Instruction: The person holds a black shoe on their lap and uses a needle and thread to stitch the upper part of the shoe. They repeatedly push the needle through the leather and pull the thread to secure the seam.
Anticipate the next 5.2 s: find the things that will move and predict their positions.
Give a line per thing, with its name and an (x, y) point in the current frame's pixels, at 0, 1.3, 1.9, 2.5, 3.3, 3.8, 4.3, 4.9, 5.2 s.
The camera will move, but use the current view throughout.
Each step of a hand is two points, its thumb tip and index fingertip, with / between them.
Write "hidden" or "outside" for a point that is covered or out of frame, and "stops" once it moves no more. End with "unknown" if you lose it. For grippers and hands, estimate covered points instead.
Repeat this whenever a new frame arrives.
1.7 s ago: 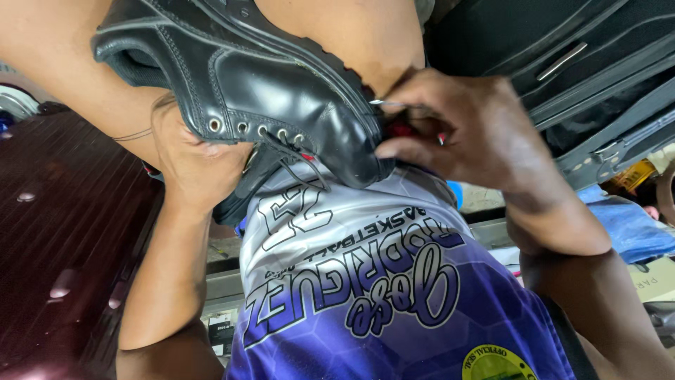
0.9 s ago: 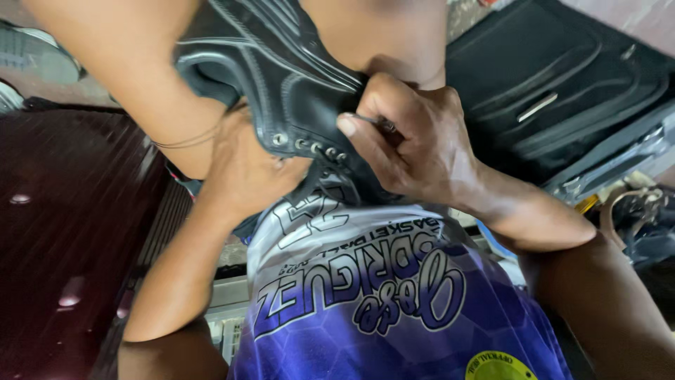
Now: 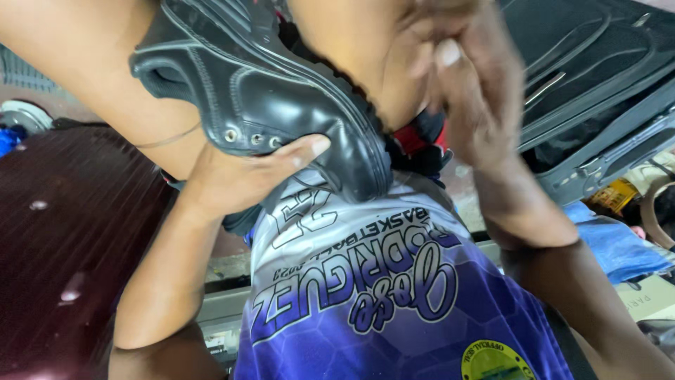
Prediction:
black leather shoe: (274, 100) (265, 106) (266, 97) (304, 98) (280, 94) (288, 100) (289, 107) (305, 102) (305, 106)
wooden-handled stitching awl: hidden (362, 131) (358, 129) (407, 109) (373, 122) (364, 124) (370, 130) (379, 123) (377, 123)
black stitching thread: (169, 138) (169, 138) (169, 138) (132, 147) (153, 139) (165, 140) (163, 147) (418, 59) (418, 56)
left hand: (319, 147)/(316, 133) (322, 153)/(302, 124) (311, 152)/(293, 130) (224, 171)/(204, 155) (273, 132)/(272, 118) (291, 131)/(283, 110) (292, 133)/(287, 113) (295, 126)/(291, 110) (286, 127)/(283, 114)
right hand: (446, 50)/(423, 47) (394, 143)/(372, 129) (366, 129)/(379, 116) (388, 118)/(393, 111) (375, 127)/(387, 118) (373, 127)/(376, 127) (376, 131)/(393, 125) (383, 134)/(391, 121) (380, 135)/(387, 123)

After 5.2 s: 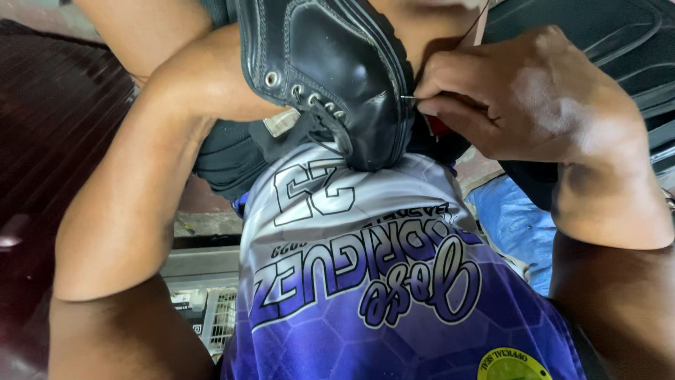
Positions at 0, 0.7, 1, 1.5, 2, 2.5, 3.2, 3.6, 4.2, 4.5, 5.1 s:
black leather shoe: (327, 63) (326, 59) (322, 57) (321, 52) (321, 52) (323, 71) (319, 53) (329, 49) (324, 52) (321, 55) (326, 50)
wooden-handled stitching awl: (413, 97) (421, 87) (449, 90) (463, 92) (463, 92) (463, 92) (462, 88) (419, 84) (413, 86) stops
black stitching thread: (471, 28) (175, 69) (175, 69) (196, 62) (197, 52) (187, 46) (183, 67) (132, 68) (152, 65) (151, 63) (148, 51)
left hand: (308, 84)/(306, 68) (220, 144)/(213, 146) (226, 136)/(220, 131) (153, 79)/(152, 94) (145, 57)/(145, 69) (129, 84)/(125, 68) (94, 54)/(123, 67) (289, 51)/(286, 48) (321, 81)/(318, 53) (321, 77)/(321, 50) (314, 77)/(314, 53)
right hand: (422, 112)/(434, 99) (424, 100)/(441, 84) (393, 120)/(402, 71) (355, 213)/(343, 202) (342, 235)/(314, 223) (370, 189)/(364, 159) (432, 86)/(432, 72) (432, 91)/(431, 79) (424, 94)/(437, 87) (422, 99)/(435, 90) (435, 98)/(443, 81)

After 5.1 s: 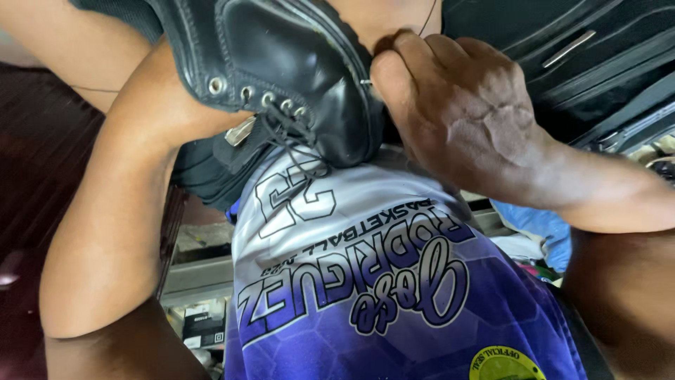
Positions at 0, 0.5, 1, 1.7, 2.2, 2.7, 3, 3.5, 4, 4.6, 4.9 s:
black leather shoe: (280, 58) (282, 52) (276, 55) (231, 32) (235, 45) (217, 27) (217, 22) (244, 25) (250, 39) (260, 37) (239, 43)
wooden-handled stitching awl: (368, 82) (385, 65) (402, 81) (422, 101) (415, 97) (407, 93) (403, 91) (400, 80) stops
black stitching thread: (97, 90) (100, 93) (402, 58) (391, 99) (394, 53) (402, 59) (393, 90) (188, 105) (112, 80) (374, 65) (272, 73)
left hand: (272, 88)/(267, 63) (275, 85)/(269, 65) (186, 86)/(201, 64) (356, 94)/(365, 20) (400, 132)/outside (397, 133)/outside (354, 142)/(357, 29) (236, 108)/(193, 101) outside (221, 104)/(172, 90) outside
right hand: (394, 93)/(396, 75) (389, 84)/(450, 65) (464, 62)/(536, 49) (397, 127)/(399, 84) unknown

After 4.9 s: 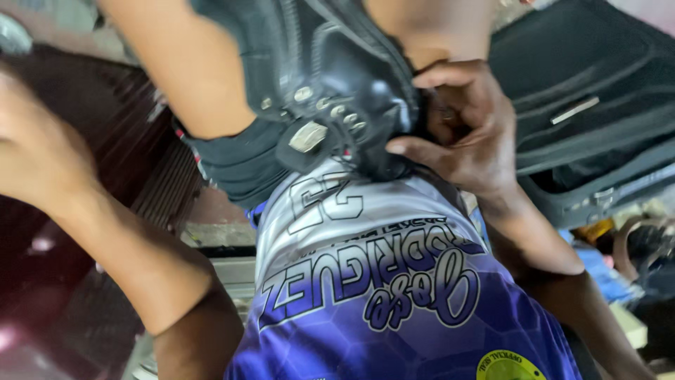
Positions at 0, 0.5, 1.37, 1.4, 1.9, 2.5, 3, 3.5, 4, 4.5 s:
black leather shoe: (332, 74) (340, 84) (337, 76) (334, 78) (338, 85) (346, 68) (340, 79) (352, 75) (339, 79) (348, 72)
wooden-handled stitching awl: (445, 114) (443, 111) (447, 111) (447, 112) (444, 111) (448, 118) (440, 117) (438, 121) (447, 121) (490, 108)
black stitching thread: (345, 99) (166, 94) (225, 69) (221, 70) (161, 89) (165, 78) (188, 71) (199, 81) (205, 84) (207, 79)
left hand: (80, 81)/(63, 93) (266, 103)/(249, 84) (189, 86)/(179, 82) (175, 87)/(167, 85) (291, 112)/(270, 99) (282, 87)/(249, 108) (93, 81)/(62, 79) (335, 110)/(307, 90) (315, 109)/(306, 108) (323, 113)/(318, 84)
right hand: (391, 144)/(425, 82) (389, 136)/(424, 88) (392, 133)/(426, 84) (392, 133)/(425, 85) (387, 137)/(422, 86) (389, 145)/(425, 86) (391, 147)/(424, 90) (410, 164)/(448, 76) (420, 150)/(443, 113) (473, 114)/(463, 125)

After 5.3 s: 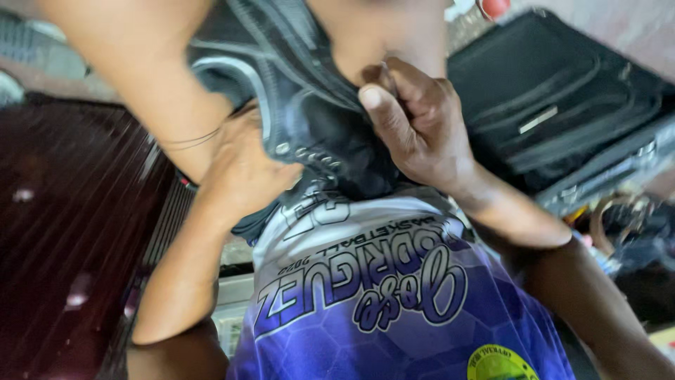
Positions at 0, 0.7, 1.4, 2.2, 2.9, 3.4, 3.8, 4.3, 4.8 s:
black leather shoe: (301, 100) (290, 113) (291, 124) (310, 118) (330, 107) (315, 108) (312, 110) (323, 106) (314, 106)
wooden-handled stitching awl: (388, 79) (384, 147) (383, 153) (419, 138) (428, 128) (392, 136) (389, 137) (402, 128) (402, 119)
black stitching thread: (190, 140) (199, 134) (199, 134) (234, 119) (229, 119) (195, 137) (195, 135) (204, 131) (204, 132)
left hand: (300, 153)/(292, 119) (308, 156)/(307, 133) (308, 169)/(312, 146) (211, 155)/(199, 145) (222, 161)/(215, 166) (301, 135)/(304, 121) (304, 139)/(304, 108) (319, 133)/(315, 109) (315, 136)/(310, 125)
right hand: (372, 94)/(381, 111) (402, 150)/(391, 135) (413, 167)/(396, 151) (399, 144)/(415, 135) (422, 134)/(428, 126) (395, 141)/(412, 135) (395, 143)/(413, 139) (396, 136)/(422, 118) (413, 130)/(465, 123)

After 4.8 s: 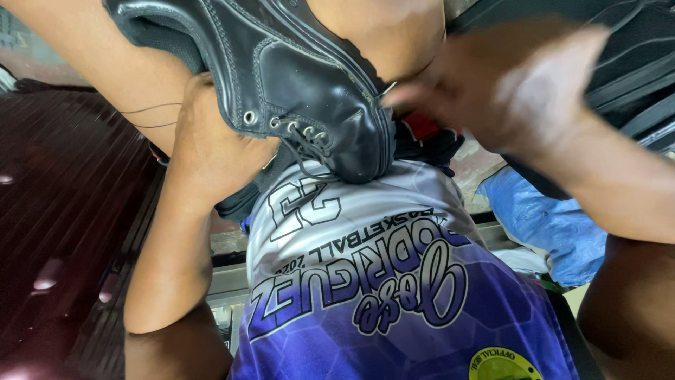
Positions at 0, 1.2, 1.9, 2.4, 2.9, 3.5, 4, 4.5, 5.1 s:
black leather shoe: (285, 79) (232, 45) (229, 54) (255, 76) (252, 69) (276, 70) (284, 74) (291, 80) (276, 76)
wooden-handled stitching awl: (390, 89) (448, 96) (425, 111) hidden hidden (421, 106) (404, 97) (403, 101) (413, 96)
black stitching thread: (151, 114) (396, 99) (157, 111) (144, 113) (394, 78) (392, 88) (159, 98) (121, 88) (155, 105)
left hand: (290, 114)/(283, 102) (341, 101)/(361, 56) (352, 94)/(364, 20) (406, 151)/(368, 21) (403, 146)/(372, 26) (242, 118)/(227, 106) (25, 116)/(35, 152) (267, 131)/(249, 113) (94, 109)/(79, 136)
right hand: (403, 100)/(465, 88) (395, 120)/(408, 77) (392, 137)/(402, 111) (460, 20)/(466, 6) (514, 46)/(516, 29) (381, 141)/(396, 67) (349, 134)/(374, 72) (368, 147)/(389, 50) (371, 156)/(394, 81)

